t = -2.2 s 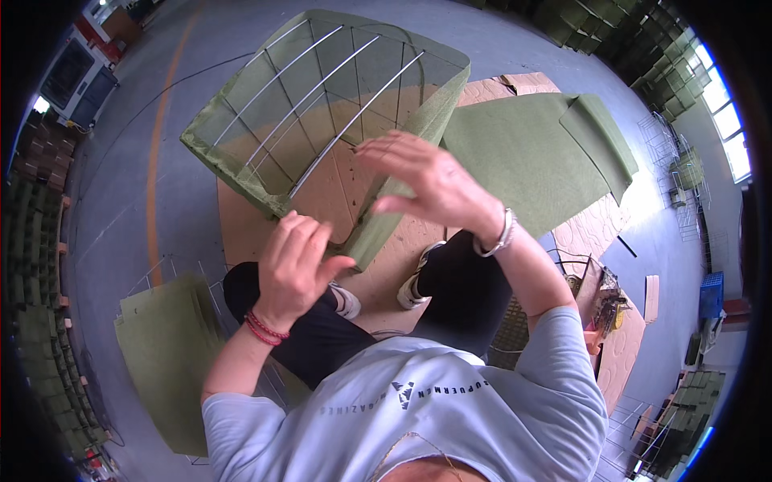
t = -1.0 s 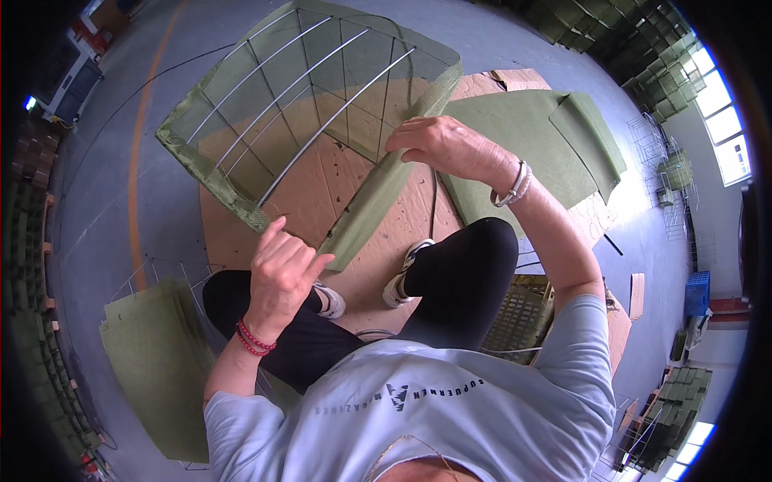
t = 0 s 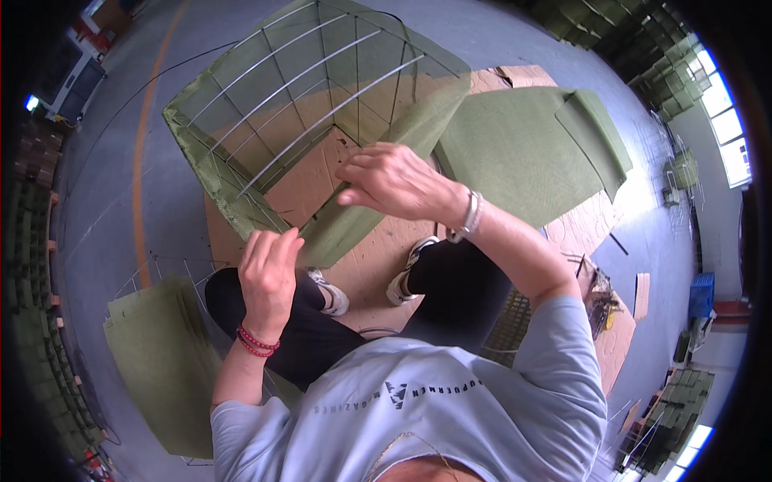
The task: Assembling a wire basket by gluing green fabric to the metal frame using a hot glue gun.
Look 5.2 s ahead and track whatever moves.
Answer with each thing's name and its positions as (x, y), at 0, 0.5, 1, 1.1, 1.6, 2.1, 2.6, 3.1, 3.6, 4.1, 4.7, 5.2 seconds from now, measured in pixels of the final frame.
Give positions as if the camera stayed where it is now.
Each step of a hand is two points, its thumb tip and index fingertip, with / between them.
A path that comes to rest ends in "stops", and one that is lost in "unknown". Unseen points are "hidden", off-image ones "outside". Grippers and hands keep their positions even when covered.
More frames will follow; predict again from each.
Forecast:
wire basket covered in green fabric: (316, 127) (314, 124) (312, 125) (314, 125) (319, 125) (321, 139) (329, 141) (325, 132) stops
orange hot glue gun: (598, 316) (598, 316) (598, 316) (598, 316) (598, 316) (598, 316) (598, 316) (598, 316) (652, 351) (572, 214) (550, 211) (558, 233)
long black glue stick: hidden hidden (583, 382) (583, 382) (583, 382) (583, 382) (575, 382) (583, 350) (556, 356) (575, 278) (595, 285) (588, 299)
left hand: (297, 243)/(294, 231) (316, 232)/(305, 205) (301, 216)/(298, 207) (306, 218)/(298, 200) (338, 187)/(330, 188) (275, 206)/(268, 195) (322, 210)/(323, 194) (338, 215)/(341, 204) (402, 239)/(404, 237) (552, 267)/(551, 245) (532, 253)/(534, 246) (517, 275)/(525, 262)
right hand: (342, 202)/(357, 177) (473, 133)/(460, 120) (601, 298)/(592, 291) (596, 305)/(587, 299) (581, 281)/(573, 274) (582, 338)/(577, 337) (578, 363)/(581, 361) (578, 336)/(564, 354) (574, 332)/(568, 334) (529, 263)/(543, 246) (578, 280)/(579, 271) (578, 292)/(580, 284)

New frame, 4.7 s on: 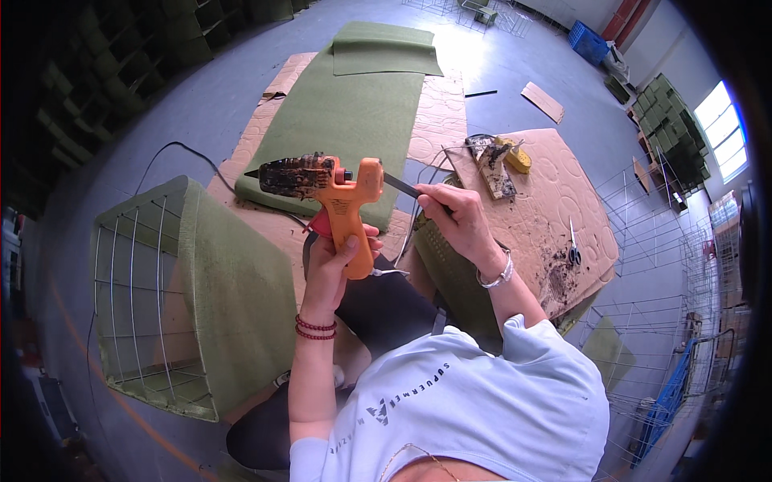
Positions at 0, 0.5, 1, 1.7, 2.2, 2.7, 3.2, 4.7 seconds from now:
wire basket covered in green fabric: (191, 299) (191, 299) (191, 299) (191, 299) (191, 299) (184, 295) (176, 313) (217, 319)
orange hot glue gun: (330, 190) (353, 197) (365, 195) (356, 210) (401, 168) (399, 156) (330, 237) (290, 307)
long black glue stick: (422, 196) (434, 209) (457, 216) (460, 208) (508, 203) (503, 181) (428, 226) (293, 235)
left hand: (353, 235)/(360, 220) (373, 254)/(372, 234) (387, 252)/(385, 228) (384, 249)/(377, 241) (92, 327)/(94, 328) (113, 277)/(119, 294) (120, 274)/(123, 287) (164, 272)/(167, 289)
right hand: (421, 198)/(416, 189) (433, 205)/(431, 195) (474, 215)/(477, 204) (364, 241)/(344, 222) (405, 202)/(384, 167) (407, 188)/(393, 161) (359, 270)/(329, 251) (315, 323)/(308, 317)

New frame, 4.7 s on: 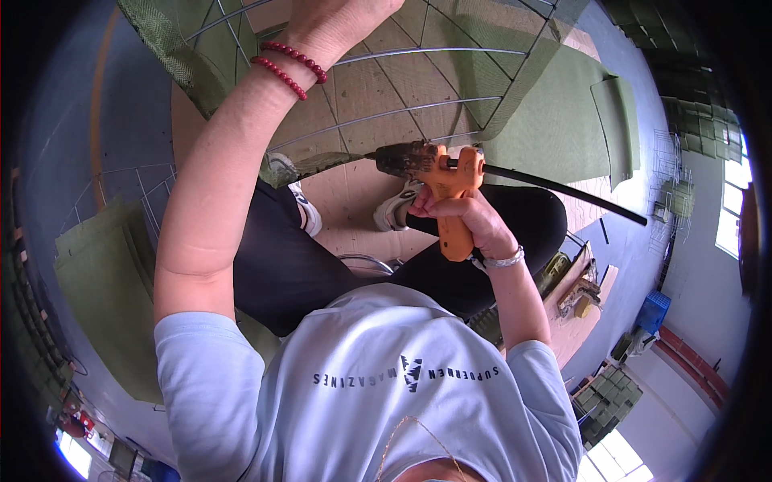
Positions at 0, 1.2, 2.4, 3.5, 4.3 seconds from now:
orange hot glue gun: (442, 178) (449, 185) (467, 188) (476, 185) (484, 182)
long black glue stick: (564, 190) (567, 226) (567, 256) (567, 266) (564, 273)
right hand: (428, 213)/(425, 196) (437, 212)/(435, 198) (449, 209)/(451, 197) (456, 204)/(458, 193) (463, 197)/(466, 190)

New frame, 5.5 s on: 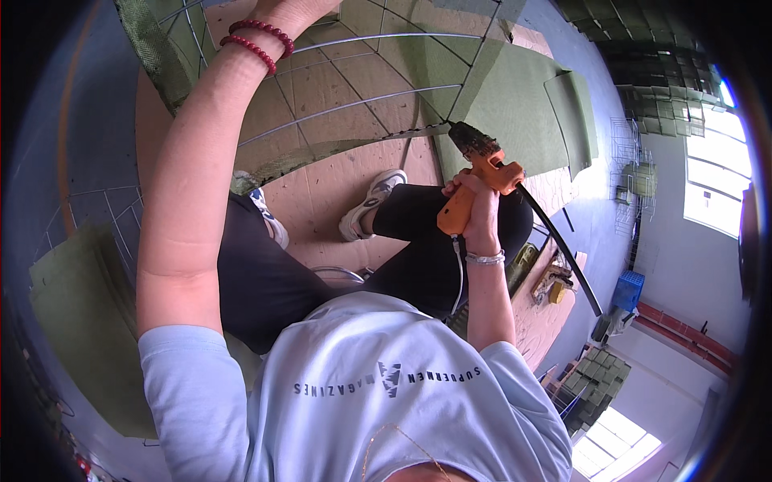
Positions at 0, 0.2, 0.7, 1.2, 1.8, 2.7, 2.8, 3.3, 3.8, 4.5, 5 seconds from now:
wire basket covered in green fabric: (332, 60) (332, 59) (332, 62) (332, 66) (334, 68) (333, 69) (333, 69) (332, 71) (329, 73) (332, 78) (329, 72)
orange hot glue gun: (482, 166) (486, 163) (489, 159) (490, 154) (493, 149) (497, 144) (496, 143) (498, 139) (498, 135) (500, 133) (498, 143)
left hand: outside outside outside outside outside outside outside outside/(332, 4) outside/(329, 8) outside/(330, 12) outside/(327, 4)
right hand: (461, 174)/(463, 172) (465, 174)/(467, 170) (469, 171)/(473, 165) (470, 167)/(475, 158) (474, 162)/(480, 149) (479, 157)/(484, 148) (478, 156)/(484, 146) (481, 150)/(486, 142) (481, 147)/(487, 139) (484, 140)/(490, 131) (481, 156)/(487, 146)

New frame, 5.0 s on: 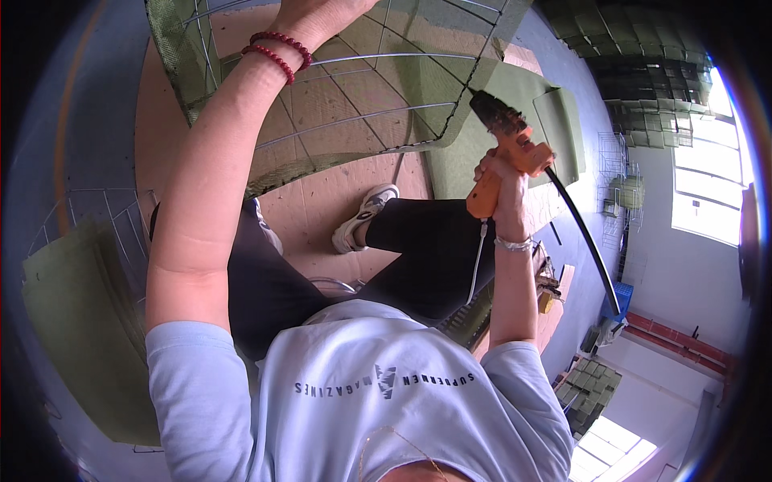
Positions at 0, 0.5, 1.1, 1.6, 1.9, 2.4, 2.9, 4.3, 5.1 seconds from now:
wire basket covered in green fabric: (341, 70) (336, 70) (316, 67) (273, 22) (298, 18) (336, 19) (326, 17) stops
orange hot glue gun: (509, 141) (495, 164) (499, 170) (575, 309) (523, 333) (517, 312) (538, 309) stops
long black glue stick: (589, 236) (577, 237) (582, 242) (610, 371) (542, 388) (538, 373) (532, 356) stops
left hand: outside outside outside outside outside outside (331, 16)/(338, 6) (324, 137)/(316, 137) (491, 191)/(494, 73)
right hand: (486, 160)/(491, 150) (474, 180)/(477, 173) (480, 184)/(480, 179) (571, 312)/(566, 294) (529, 328)/(525, 319) (522, 315)/(510, 317) (528, 256)/(527, 258) (419, 419)/(408, 419) (504, 189)/(461, 140)

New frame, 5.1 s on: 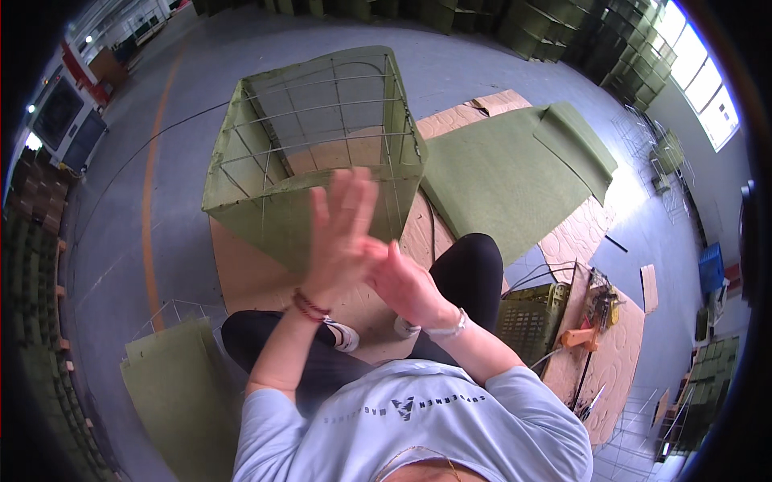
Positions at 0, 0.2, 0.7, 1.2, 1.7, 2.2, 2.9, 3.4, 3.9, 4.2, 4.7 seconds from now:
wire basket covered in green fabric: (316, 157) (316, 157) (295, 170) (291, 173) (291, 172) (293, 168) (295, 165) (292, 175) stops
left hand: (378, 250)/(357, 179) (252, 227)/(227, 194) (211, 199)/(199, 179) (335, 238)/(335, 225) (358, 222)/(358, 209) (361, 232)/(368, 214) (362, 208)/(362, 199) (303, 210)/(304, 193) (322, 207)/(324, 199) (281, 173)/(289, 165) (296, 208)/(298, 199)
right hand: (409, 242)/(370, 227) (437, 207)/(428, 187) (412, 209)/(408, 187) (393, 214)/(384, 195) (374, 196)/(374, 186) (394, 220)/(383, 208) (379, 218)/(373, 206) (376, 228)/(357, 200) (348, 223)/(339, 204) (340, 206)/(334, 190) (320, 215)/(323, 210)

